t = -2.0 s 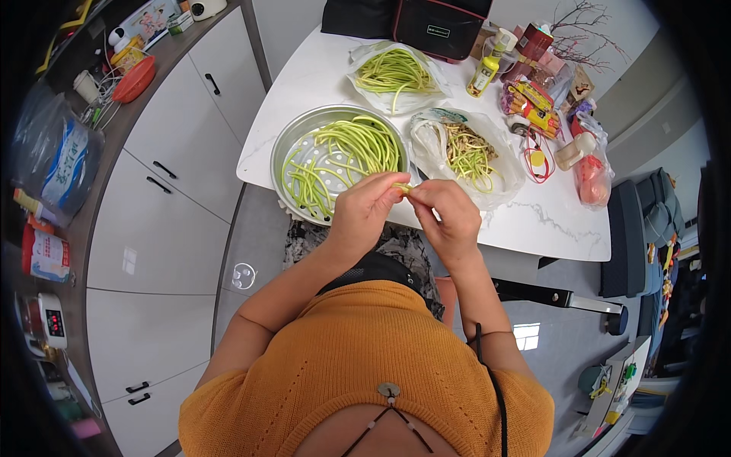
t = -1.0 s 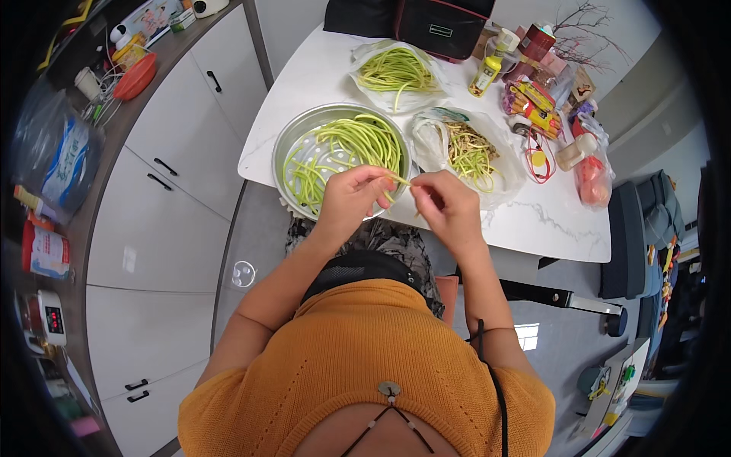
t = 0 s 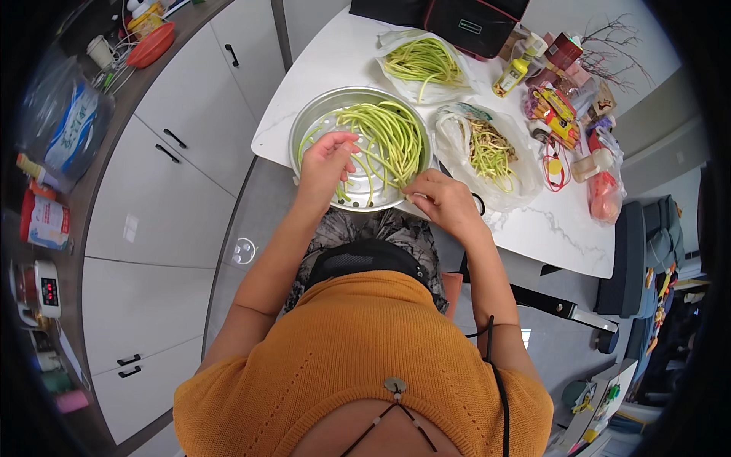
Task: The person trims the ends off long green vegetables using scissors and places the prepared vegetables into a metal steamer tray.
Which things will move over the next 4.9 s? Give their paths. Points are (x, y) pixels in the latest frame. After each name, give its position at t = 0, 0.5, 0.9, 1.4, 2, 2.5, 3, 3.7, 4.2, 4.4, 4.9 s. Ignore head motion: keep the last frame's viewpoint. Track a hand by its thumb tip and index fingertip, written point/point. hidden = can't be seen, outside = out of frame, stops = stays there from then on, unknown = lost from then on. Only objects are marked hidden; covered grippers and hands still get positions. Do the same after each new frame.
long green vegetable stalk: (375, 158) (430, 182) (436, 175) (403, 166) (407, 169) (411, 165) (363, 137) (384, 155) (409, 171) (407, 172) (416, 177)
left hand: (350, 145)/(357, 139) (409, 184)/(417, 169) (417, 174)/(419, 170) (394, 146)/(404, 147) (400, 152)/(409, 144) (382, 142)/(394, 138) (316, 114)/(331, 111) (349, 127)/(365, 123) (406, 176)/(417, 162) (413, 181)/(421, 168) (413, 175)/(421, 165)
right hand: (417, 199)/(410, 191) (461, 170)/(458, 166) (462, 185)/(463, 178) (420, 195)/(420, 184) (422, 194)/(421, 180) (435, 185)/(436, 174) (501, 166)/(507, 152) (437, 177)/(433, 180) (440, 186)/(445, 184) (440, 189)/(447, 185) (424, 192)/(433, 192)

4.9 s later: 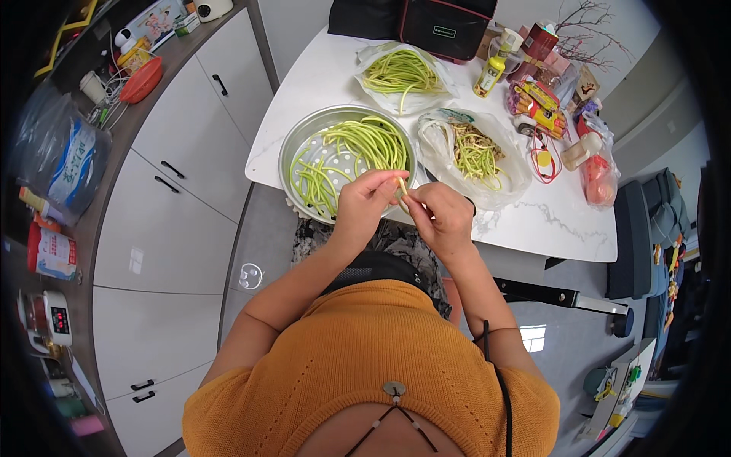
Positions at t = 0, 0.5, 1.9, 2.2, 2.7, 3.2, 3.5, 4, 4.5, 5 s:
long green vegetable stalk: (400, 186) (402, 187) (322, 174) hidden hidden hidden hidden hidden hidden hidden
long green vegetable stalk: hidden hidden hidden hidden (362, 165) (373, 184) (383, 174) (393, 175) (394, 172) (405, 161)
left hand: (398, 185)/(404, 174) (400, 192)/(406, 178) (314, 158)/(318, 152) (313, 156)/(315, 153) (320, 161)/(317, 159) (365, 161)/(374, 163) (378, 165)/(386, 167) (385, 182)/(390, 181) (384, 173)/(388, 171) (375, 180)/(378, 173)
right hand: (409, 200)/(418, 199) (410, 196)/(419, 194) (389, 185)/(385, 182) (364, 184)/(366, 180) (366, 169)/(371, 167) (379, 181)/(386, 183) (394, 183)/(400, 183) (408, 174)/(407, 163) (404, 180)/(412, 177) (448, 160)/(449, 157)

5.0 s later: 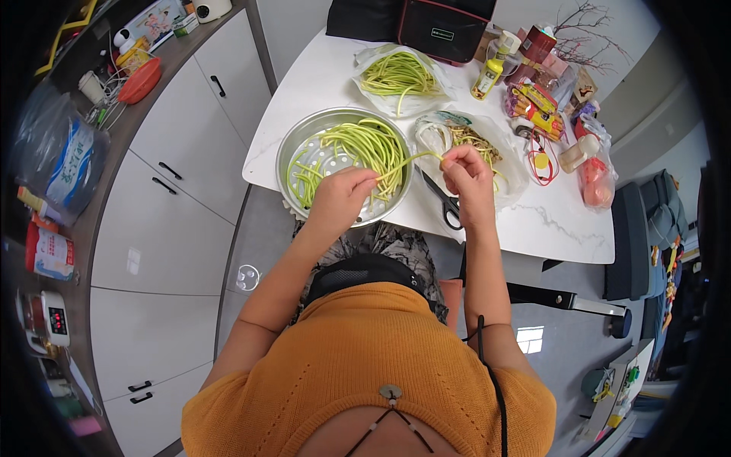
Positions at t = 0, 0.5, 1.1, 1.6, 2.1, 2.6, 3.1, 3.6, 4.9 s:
long green vegetable stalk: (402, 163) (407, 172) (411, 185) (408, 187) (399, 185) (352, 152) (354, 155) (378, 163) (411, 176)
left hand: (372, 183)/(374, 176) (373, 186)/(378, 183) (384, 194)/(388, 193) (395, 186)/(397, 167) (395, 182)/(393, 175) (328, 143)/(331, 141) (328, 145)/(331, 142) (356, 164)/(359, 163) (386, 184)/(387, 182)
right hand: (444, 163)/(445, 160) (438, 178)/(429, 156) (435, 165)/(429, 158) (416, 182)/(410, 176) (407, 188)/(403, 180) (466, 167)/(468, 159) (434, 171)/(431, 165) (409, 183)/(404, 180) (439, 179)/(420, 167)

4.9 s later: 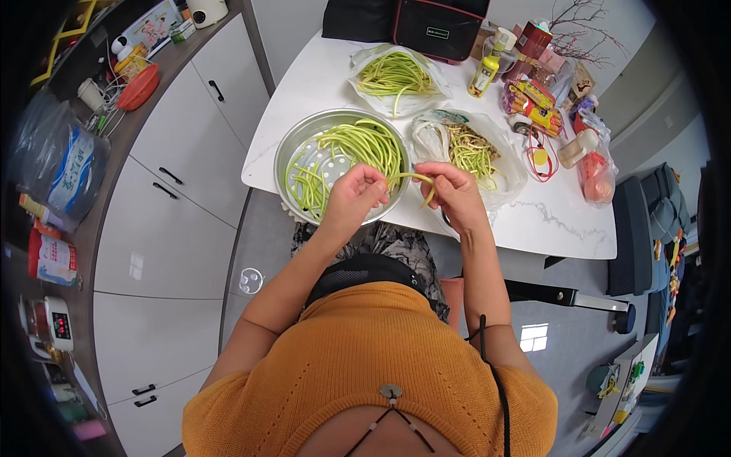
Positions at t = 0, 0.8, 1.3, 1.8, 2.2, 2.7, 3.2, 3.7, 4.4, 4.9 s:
long green vegetable stalk: (408, 175) (405, 193) (407, 183) (405, 185) (395, 175) (369, 178) (317, 177) hidden hidden hidden
long green vegetable stalk: hidden hidden hidden hidden hidden hidden hidden (387, 158) (368, 158) (358, 175)
left hand: (383, 184)/(384, 182) (394, 194)/(393, 192) (397, 198)/(397, 195) (396, 200)/(394, 197) (383, 184)/(382, 184) (362, 168)/(363, 169) (310, 171)/(308, 170) (312, 172)/(315, 164) (349, 156)/(356, 146) (336, 152)/(347, 151)
right hand: (435, 178)/(417, 166) (416, 197)/(410, 184) (421, 178)/(421, 173) (417, 180)/(420, 175) (410, 190)/(417, 190) (398, 213)/(408, 215) (477, 154)/(491, 147) (391, 158)/(401, 155) (386, 171)/(391, 168) (420, 187)/(423, 171)

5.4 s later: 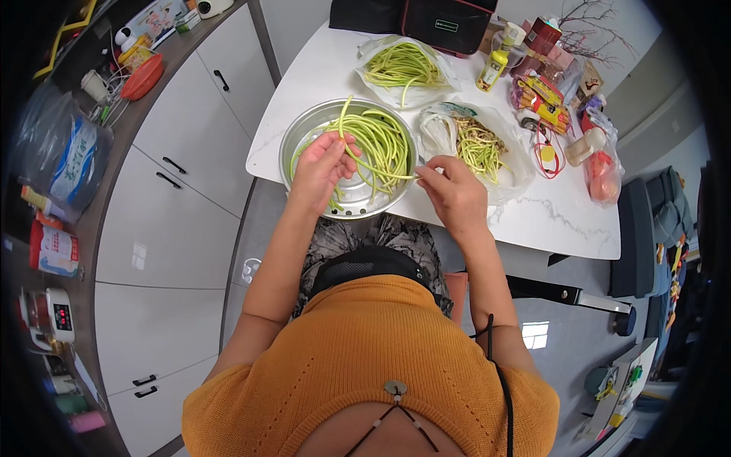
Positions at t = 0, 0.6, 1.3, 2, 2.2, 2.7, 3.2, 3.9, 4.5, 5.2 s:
long green vegetable stalk: (361, 163) (367, 163) (373, 162) (407, 190) (407, 190) (395, 177) (389, 170) (399, 178) stops
left hand: (340, 140)/(351, 140) (352, 151)/(363, 152) (351, 152)/(362, 151) (390, 176)/(400, 179) (389, 176)/(399, 179) (372, 164)/(383, 167) (367, 149)/(377, 149) (382, 159)/(393, 162) stops
right hand: (426, 183)/(424, 172) (424, 169)/(426, 167) (417, 191)/(412, 176) (439, 182)/(440, 175) (439, 179)/(433, 165) (445, 169)/(441, 154) (432, 211)/(422, 184) (429, 188)/(414, 180) (431, 189)/(409, 177) (430, 208)/(418, 191)

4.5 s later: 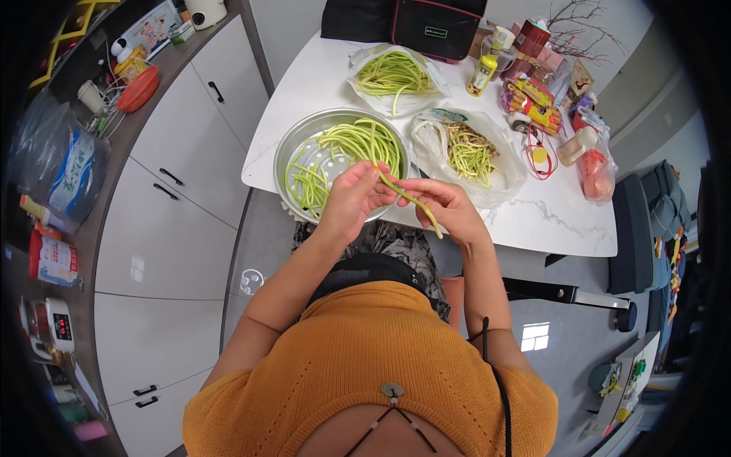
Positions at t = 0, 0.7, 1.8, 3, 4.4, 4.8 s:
long green vegetable stalk: (391, 185) (387, 183) (410, 193) (409, 195) (402, 177) (374, 168)
left hand: (373, 168)/(386, 169) (372, 167)/(383, 167) (403, 202)/(406, 200) (405, 204)/(401, 199) (399, 187)/(400, 185) (365, 157)/(374, 157)
right hand: (423, 195)/(401, 184) (422, 214)/(410, 198) (440, 174)/(436, 154) (425, 188)/(426, 185) (458, 178)/(448, 168) (454, 217)/(457, 199)

